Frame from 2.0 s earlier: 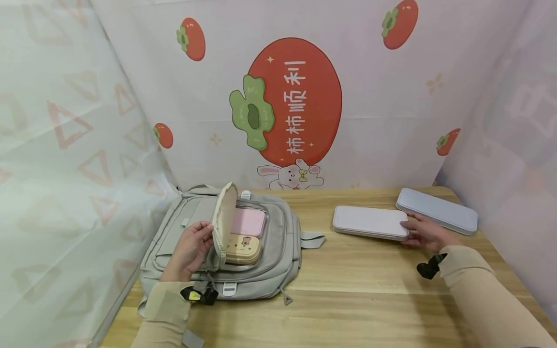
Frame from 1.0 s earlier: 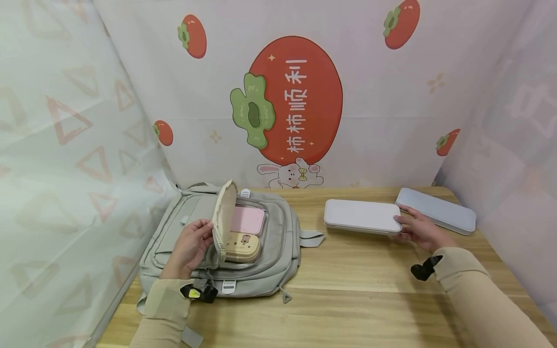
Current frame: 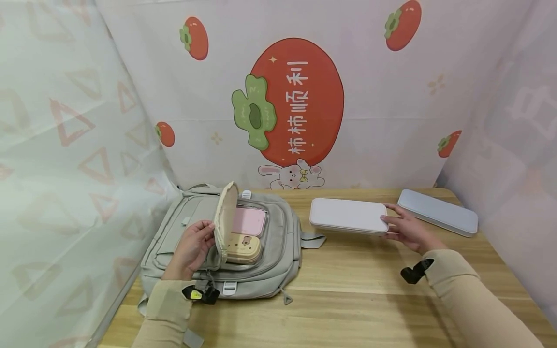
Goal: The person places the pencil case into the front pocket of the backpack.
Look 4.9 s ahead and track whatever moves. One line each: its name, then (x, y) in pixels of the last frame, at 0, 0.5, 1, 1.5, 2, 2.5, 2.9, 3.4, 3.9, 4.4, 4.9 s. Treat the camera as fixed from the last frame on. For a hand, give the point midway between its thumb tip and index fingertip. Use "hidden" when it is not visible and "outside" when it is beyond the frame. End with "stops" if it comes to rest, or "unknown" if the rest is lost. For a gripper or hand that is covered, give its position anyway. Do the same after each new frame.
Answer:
white pencil case: (349, 216) (338, 215) (327, 213) (319, 214) (313, 213) (307, 217) (303, 220) (294, 225) (282, 230) (274, 233) (266, 234)
right hand: (380, 211) (371, 210) (362, 207) (355, 207) (348, 206) (341, 209) (337, 210) (328, 214) (315, 218) (307, 221) (301, 225)

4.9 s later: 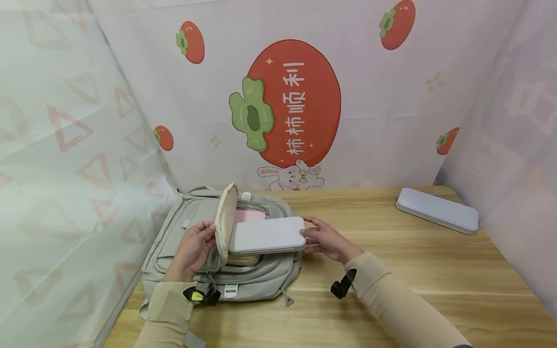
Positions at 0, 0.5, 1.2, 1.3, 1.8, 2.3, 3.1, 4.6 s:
white pencil case: (266, 236) (262, 237) (251, 240) (249, 240) stops
left hand: (214, 226) (217, 224) (225, 223) stops
right hand: (301, 225) (297, 229) (280, 235) (278, 235) (268, 234) (260, 236) (253, 237) (330, 228)

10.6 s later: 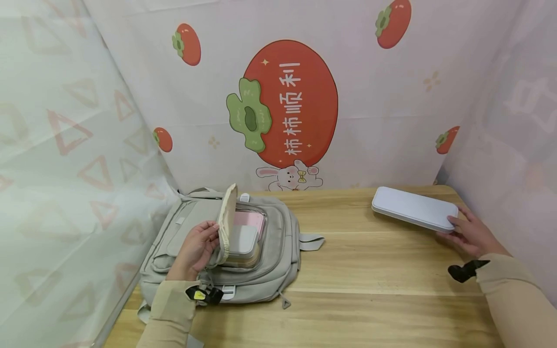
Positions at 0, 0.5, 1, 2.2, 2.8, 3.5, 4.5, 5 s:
light blue pencil case: (415, 209) (411, 209) (403, 208) (384, 205) (377, 205) (369, 205) (357, 204) (350, 203)
right hand: (456, 210) (450, 207) (443, 207) (421, 202) (413, 202) (404, 201) (391, 200) (385, 199)

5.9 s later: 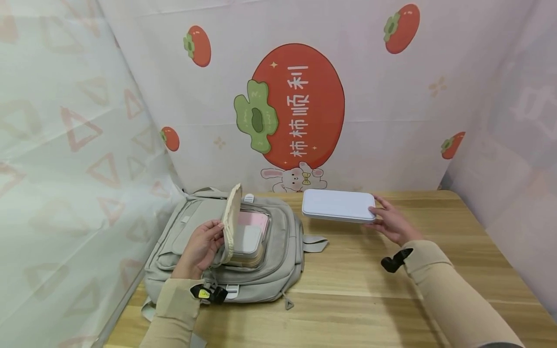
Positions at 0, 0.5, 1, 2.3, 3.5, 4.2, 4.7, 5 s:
light blue pencil case: (339, 205) (328, 208) (317, 210) (293, 215) (272, 217) (263, 216) (256, 217) (254, 217)
right hand: (373, 201) (362, 203) (349, 204) (324, 209) (304, 212) (291, 211) (272, 215) (266, 214)

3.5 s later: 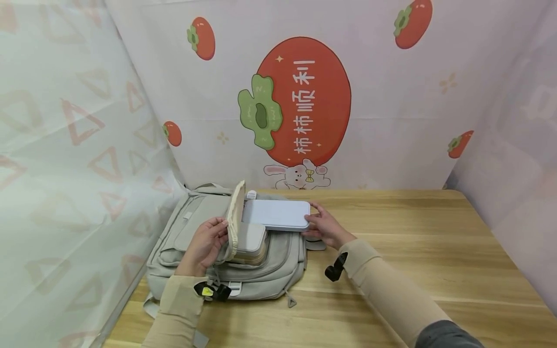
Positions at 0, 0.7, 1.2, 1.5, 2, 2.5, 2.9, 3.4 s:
light blue pencil case: (276, 215) (267, 214) (259, 215) (257, 214) (255, 217) (256, 214) (256, 214) hidden
gray backpack's front pocket flap: (235, 217) (237, 216) (240, 219) (241, 219) (240, 219) (240, 219) (245, 220) (255, 221)
left hand: (227, 223) (230, 223) (234, 226) (234, 226) (234, 226) (234, 226) (239, 227) (251, 233)
right hand: (308, 210) (294, 209) (275, 213) (269, 212) (263, 215) (261, 236) (259, 234) (271, 235)

